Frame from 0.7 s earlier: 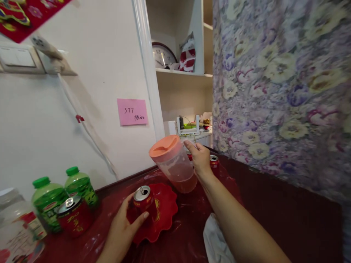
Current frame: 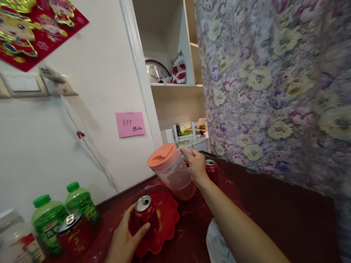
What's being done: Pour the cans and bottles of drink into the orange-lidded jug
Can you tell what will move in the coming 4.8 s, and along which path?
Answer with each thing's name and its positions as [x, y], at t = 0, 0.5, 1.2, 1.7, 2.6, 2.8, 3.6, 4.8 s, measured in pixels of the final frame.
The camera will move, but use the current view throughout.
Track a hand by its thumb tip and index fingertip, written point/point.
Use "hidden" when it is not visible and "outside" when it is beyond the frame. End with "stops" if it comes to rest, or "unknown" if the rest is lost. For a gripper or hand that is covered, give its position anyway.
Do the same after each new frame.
clear jug with orange lid: [173, 172] [169, 170] [156, 170] [157, 173] stops
red drink can: [146, 215] [147, 219] [147, 219] [147, 219] [147, 219] [147, 219] [147, 222] [190, 175]
left hand: [148, 219]/[138, 203] [122, 209]/[126, 204] [114, 214]/[121, 212] [115, 214]/[122, 213] [113, 215]/[123, 214] [110, 216]/[121, 215] [104, 218]/[119, 216] [113, 214]/[121, 214]
right hand: [181, 148]/[190, 159] [179, 146]/[185, 157] [169, 151]/[169, 158] [170, 157]/[170, 162] [162, 170]/[166, 168] [146, 199]/[147, 191] [140, 226]/[144, 196] [184, 169]/[188, 162]

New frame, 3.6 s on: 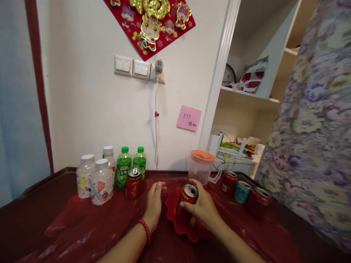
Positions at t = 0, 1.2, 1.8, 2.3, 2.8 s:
red drink can: [187, 203] [230, 187] [230, 187] [225, 184] [225, 183]
right hand: [183, 203]/[188, 180] [226, 178]/[232, 174] [227, 184]/[234, 174] [223, 180]/[230, 173] [225, 179]/[232, 174]

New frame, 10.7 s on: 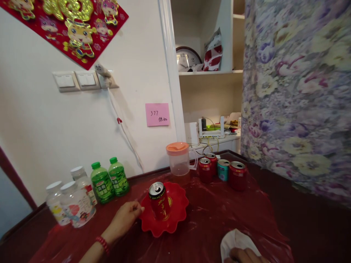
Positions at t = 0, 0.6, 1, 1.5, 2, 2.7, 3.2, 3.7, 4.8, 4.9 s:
clear jug with orange lid: [179, 161] [179, 161] [179, 161] [179, 161] [179, 161] [178, 163] [186, 168] [190, 176] [206, 181] [207, 181]
left hand: [146, 207]/[138, 215] [147, 208]/[136, 218] [138, 191]/[135, 200] [119, 178]/[124, 180] [116, 177]/[122, 179] [120, 180]/[125, 180] [152, 211]/[150, 183] [150, 201]/[146, 180] [154, 200]/[150, 182] [155, 201]/[151, 183]

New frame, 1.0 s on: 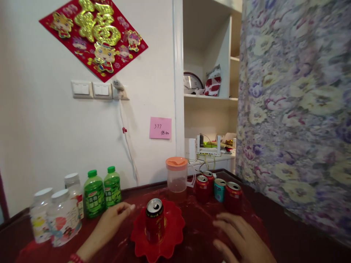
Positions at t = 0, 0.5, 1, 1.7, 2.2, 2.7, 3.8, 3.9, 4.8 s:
clear jug with orange lid: [177, 178] [177, 178] [177, 178] [177, 178] [187, 185] [191, 193] [206, 200] [207, 200] [205, 194]
left hand: [137, 205]/[131, 215] [123, 189]/[124, 192] [120, 188]/[123, 191] [123, 191]/[126, 192] [149, 230]/[148, 197] [148, 218]/[145, 194] [152, 217]/[148, 197] [152, 218]/[149, 197] [151, 228]/[151, 200]
right hand: [218, 240]/[213, 225] [190, 170]/[192, 164] [188, 168]/[190, 171] [186, 165]/[188, 173] [199, 162]/[205, 172] [205, 164]/[211, 174] [225, 183]/[230, 194] [229, 183]/[230, 195] [227, 169]/[231, 184]

